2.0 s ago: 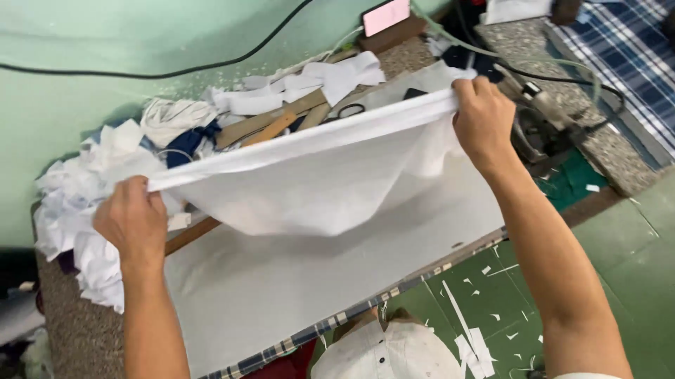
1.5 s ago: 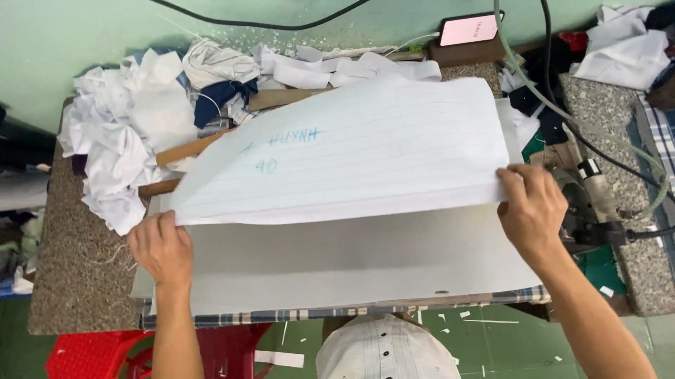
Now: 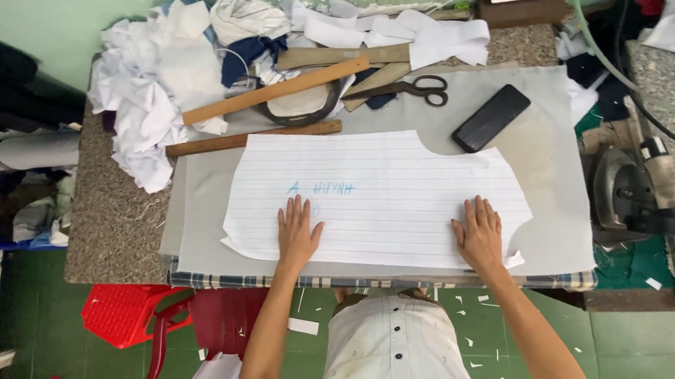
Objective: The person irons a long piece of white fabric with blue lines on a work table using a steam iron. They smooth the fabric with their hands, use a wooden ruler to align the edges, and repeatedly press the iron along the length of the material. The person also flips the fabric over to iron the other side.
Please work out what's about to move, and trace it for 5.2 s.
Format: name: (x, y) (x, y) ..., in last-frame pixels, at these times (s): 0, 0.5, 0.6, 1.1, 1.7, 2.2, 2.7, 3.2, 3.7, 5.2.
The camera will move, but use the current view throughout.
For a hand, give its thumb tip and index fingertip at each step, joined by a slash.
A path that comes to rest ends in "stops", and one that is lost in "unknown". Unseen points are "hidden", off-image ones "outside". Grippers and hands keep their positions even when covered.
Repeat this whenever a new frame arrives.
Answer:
steam iron: (631, 189) (631, 189) (631, 189) (631, 189) (631, 189) (631, 189) (631, 189) (619, 189) (616, 189) (491, 189)
black rectangular block: (490, 118) (490, 118) (490, 118) (490, 118) (493, 104) stops
round dark-rimmed weight: (299, 97) (299, 97) (299, 97) (299, 97) (304, 92) (299, 82) stops
left hand: (323, 221)/(308, 201) (209, 229)/(204, 226) (212, 234)/(214, 232) (227, 228)/(210, 222) (321, 127)/(303, 112) (329, 127)/(310, 122) (455, 221)/(450, 195) (530, 244)/(516, 215) (425, 223)/(407, 199) (293, 186)/(274, 166)
right hand: (454, 220)/(467, 201) (457, 225)/(468, 205) (457, 224)/(467, 205) (455, 221)/(466, 203) (463, 137)/(482, 122) (460, 128)/(484, 112) (534, 211)/(548, 195) (646, 202)/(661, 190) (624, 172)/(637, 171) (490, 157)/(508, 169)

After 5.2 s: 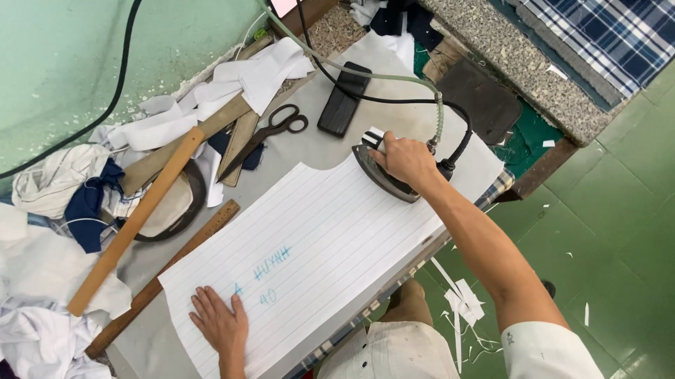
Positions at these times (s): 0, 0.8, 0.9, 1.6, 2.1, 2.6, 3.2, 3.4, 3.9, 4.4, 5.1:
white blue-striped fabric piece: (306, 253) (306, 253) (306, 253) (312, 256) (333, 235) (328, 259) (323, 281) (327, 280) (321, 273) stops
steam iron: (392, 168) (479, 102) (479, 102) (484, 99) (484, 99) (484, 99) (484, 99) (484, 99) (484, 99) (483, 96) (289, 299)
black rectangular block: (344, 99) (344, 99) (344, 99) (344, 99) (344, 99) (344, 99) (344, 99) (344, 99) (349, 91) (394, 165) outside
left hand: (232, 294)/(202, 288) (335, 254)/(304, 245) (332, 258)/(301, 249) (321, 265)/(293, 256) (287, 297)/(257, 297) (254, 336)/(222, 337) (273, 336)/(240, 329) (284, 334)/(251, 327) (367, 112)/(337, 95) (410, 180)/(390, 162) outside
right hand: (370, 151)/(391, 147) (471, 73)/(490, 65) (481, 81)/(491, 61) (386, 215)/(382, 189) (400, 201)/(398, 175) (391, 232)/(387, 198) (384, 233)/(388, 202) (397, 232)/(398, 199) (500, 126)/(513, 91) (472, 78)/(482, 80) (273, 315)/(270, 287)

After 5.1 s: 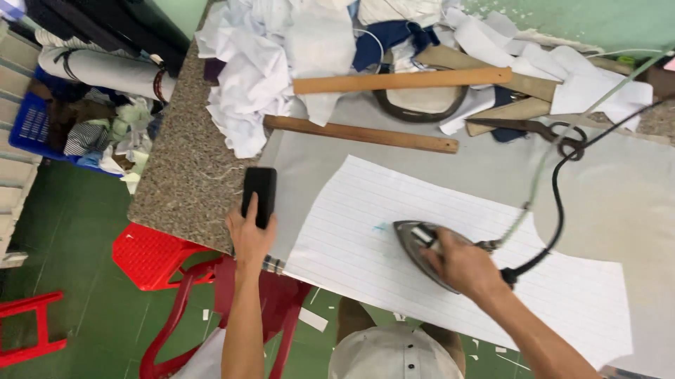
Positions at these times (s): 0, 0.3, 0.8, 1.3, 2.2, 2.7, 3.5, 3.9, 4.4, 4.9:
steam iron: (438, 256) (347, 226) (351, 173) (412, 204) (543, 270) (622, 302) (486, 268) (448, 280) (649, 333) outside
black rectangular block: (258, 197) (299, 254) (333, 237) (340, 200) (374, 179) (431, 216) (323, 220) (322, 217) (474, 257) (626, 221)
left hand: (271, 215)/(256, 195) (298, 279)/(299, 253) (328, 255)/(341, 236) (339, 219)/(344, 197) (374, 199)/(381, 175) (428, 235)/(445, 212) (336, 229)/(323, 210) (335, 228)/(325, 209) (477, 277)/(495, 258) (635, 242)/(647, 220)
right hand: (425, 253)/(436, 234) (321, 228)/(338, 214) (327, 165)/(348, 161) (398, 181)/(417, 189) (550, 244)/(560, 262) (633, 278)/(648, 293) (462, 260)/(481, 258) (416, 283)/(437, 265) (650, 315)/(668, 322) outside

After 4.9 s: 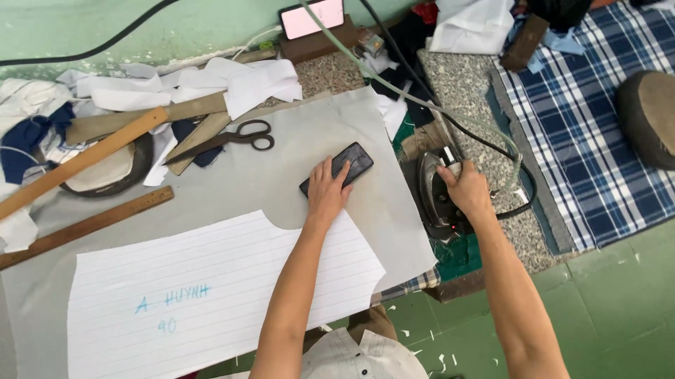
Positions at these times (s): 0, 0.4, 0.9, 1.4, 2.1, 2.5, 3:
steam iron: (443, 192) (445, 188) (445, 188) (445, 188) (445, 188) (445, 188) (425, 195)
black rectangular block: (337, 172) (320, 155) (320, 155) (320, 155) (320, 155) (327, 147) (265, 232)
left hand: (351, 184)/(347, 163) (298, 204)/(281, 180) (121, 283)/(97, 270) (119, 285)/(101, 270) (162, 261)/(136, 242) (345, 176)/(318, 145) (271, 249)/(262, 225)
right hand: (436, 168)/(460, 171) (449, 227)/(462, 188) (321, 253)/(337, 231) (308, 255)/(327, 235) (359, 238)/(368, 220) (449, 212)/(468, 190) (416, 178)/(438, 169)

